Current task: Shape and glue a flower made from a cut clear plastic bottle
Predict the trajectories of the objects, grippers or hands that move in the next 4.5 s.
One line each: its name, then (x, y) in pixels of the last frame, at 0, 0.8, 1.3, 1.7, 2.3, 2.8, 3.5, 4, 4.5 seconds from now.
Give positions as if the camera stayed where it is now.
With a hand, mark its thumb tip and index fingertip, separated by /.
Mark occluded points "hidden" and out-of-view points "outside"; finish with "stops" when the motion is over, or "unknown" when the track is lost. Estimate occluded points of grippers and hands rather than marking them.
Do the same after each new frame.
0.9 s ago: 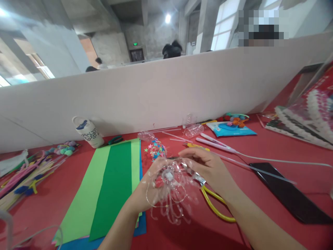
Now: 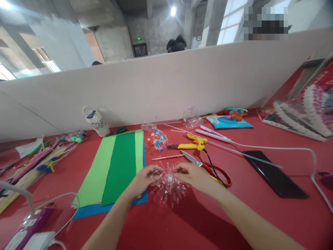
clear plastic bottle flower: (169, 183) (167, 185) (166, 183) (171, 184) (173, 180) (173, 181) (171, 174) (171, 175) (168, 182)
left hand: (162, 178)/(162, 172) (168, 172)/(167, 178) (167, 170)/(165, 178) (171, 170)/(170, 177) (170, 166)/(169, 173) (171, 169)/(169, 173) (171, 170)/(171, 152) (177, 164)/(181, 161) (168, 171)/(172, 172)
right hand: (175, 175)/(175, 177) (182, 171)/(179, 172) (179, 170)/(179, 175) (186, 171)/(183, 173) (184, 170)/(184, 173) (185, 168)/(185, 171) (184, 171)/(183, 172) (184, 170)/(181, 172) (180, 172)/(175, 174)

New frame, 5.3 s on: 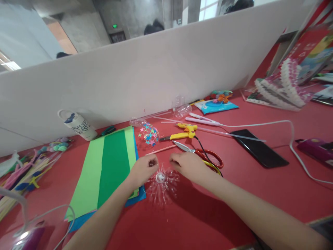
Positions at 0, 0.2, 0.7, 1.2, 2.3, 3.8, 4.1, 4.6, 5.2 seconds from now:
left hand: (156, 166)/(156, 168) (154, 167)/(154, 170) (151, 169)/(150, 173) (152, 170)/(152, 173) (151, 168)/(150, 171) (150, 171)/(148, 173) (151, 171)/(148, 173) (152, 181)/(149, 183) (163, 172)/(164, 168)
right hand: (175, 162)/(174, 167) (176, 163)/(176, 166) (173, 179)/(170, 184) (179, 164)/(176, 168) (181, 164)/(179, 171) (183, 177)/(177, 178) (179, 185)/(171, 181) (173, 179)/(164, 174) (172, 171)/(163, 172)

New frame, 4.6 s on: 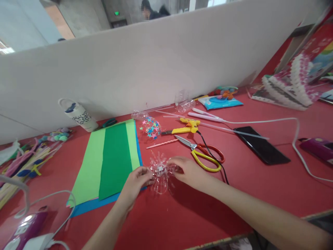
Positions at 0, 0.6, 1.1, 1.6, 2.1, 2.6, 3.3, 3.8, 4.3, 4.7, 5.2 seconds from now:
left hand: (153, 172)/(150, 174) (165, 164)/(165, 160) (158, 165)/(161, 159) (157, 163)/(160, 160) (159, 162)/(160, 163) (155, 160)/(158, 163) (155, 160)/(158, 163) stops
right hand: (174, 171)/(166, 166) (173, 164)/(165, 165) (171, 160)/(167, 164) (172, 156)/(163, 153) (171, 153)/(166, 156) (173, 149)/(170, 149) (176, 165)/(174, 169) (175, 164)/(173, 166) (175, 163)/(174, 167) (174, 156)/(176, 160) (178, 154)/(174, 155)

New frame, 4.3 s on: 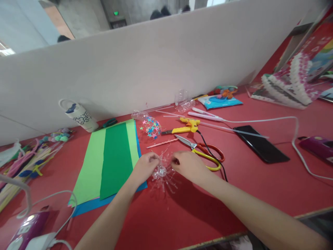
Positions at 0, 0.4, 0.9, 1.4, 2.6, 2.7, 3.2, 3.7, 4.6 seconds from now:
clear plastic bottle flower: (162, 173) (162, 173) (161, 173) (160, 169) (159, 163) (158, 163) (158, 164) (156, 160) (157, 161)
left hand: (158, 161)/(161, 163) (159, 162)/(161, 163) (158, 160)/(159, 163) (155, 156)/(156, 159) (151, 151)/(153, 153) (152, 152)/(152, 153) (151, 154)/(151, 154) (150, 150)/(151, 151) (150, 151)/(151, 151)
right hand: (176, 163)/(175, 166) (175, 156)/(176, 160) (178, 153)/(174, 154) (180, 158)/(174, 160) (179, 163)/(175, 163) (179, 163)/(174, 164) (180, 161)/(174, 161) (175, 159)/(170, 159) (179, 162)/(168, 166)

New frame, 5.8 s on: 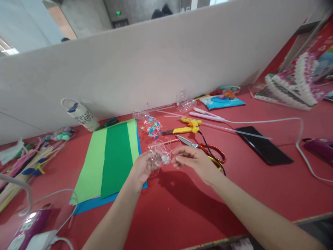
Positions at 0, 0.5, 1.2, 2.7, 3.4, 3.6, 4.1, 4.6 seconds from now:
clear plastic bottle flower: (160, 158) (161, 155) (160, 152) (164, 146) (164, 146) (164, 146) (166, 148) (161, 147)
left hand: (156, 154)/(157, 154) (155, 150)/(154, 149) (154, 148)/(153, 148) (156, 143)/(156, 144) (157, 145)/(157, 145) (156, 145)/(156, 145) (158, 146)/(158, 146) (154, 144)/(154, 144)
right hand: (176, 158)/(175, 155) (172, 162)/(171, 158) (170, 160)/(169, 157) (169, 150)/(172, 151) (168, 148)/(172, 150) (169, 148)/(171, 150) (170, 147)/(175, 148) (170, 148)/(169, 147)

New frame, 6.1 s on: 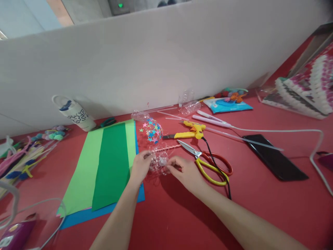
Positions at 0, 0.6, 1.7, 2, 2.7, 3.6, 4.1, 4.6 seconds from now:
left hand: (155, 155)/(156, 155) (157, 157)/(156, 151) (152, 158)/(147, 156) (150, 165)/(142, 159) (149, 166)/(150, 158) (153, 163)/(159, 152) (168, 166)/(165, 158) (161, 165)/(159, 155)
right hand: (169, 167)/(167, 169) (171, 166)/(169, 167) (170, 168)/(170, 169) (169, 168)/(170, 171) (171, 167)/(171, 170) (172, 173)/(174, 177) (171, 179)/(172, 184) (170, 179)/(168, 184)

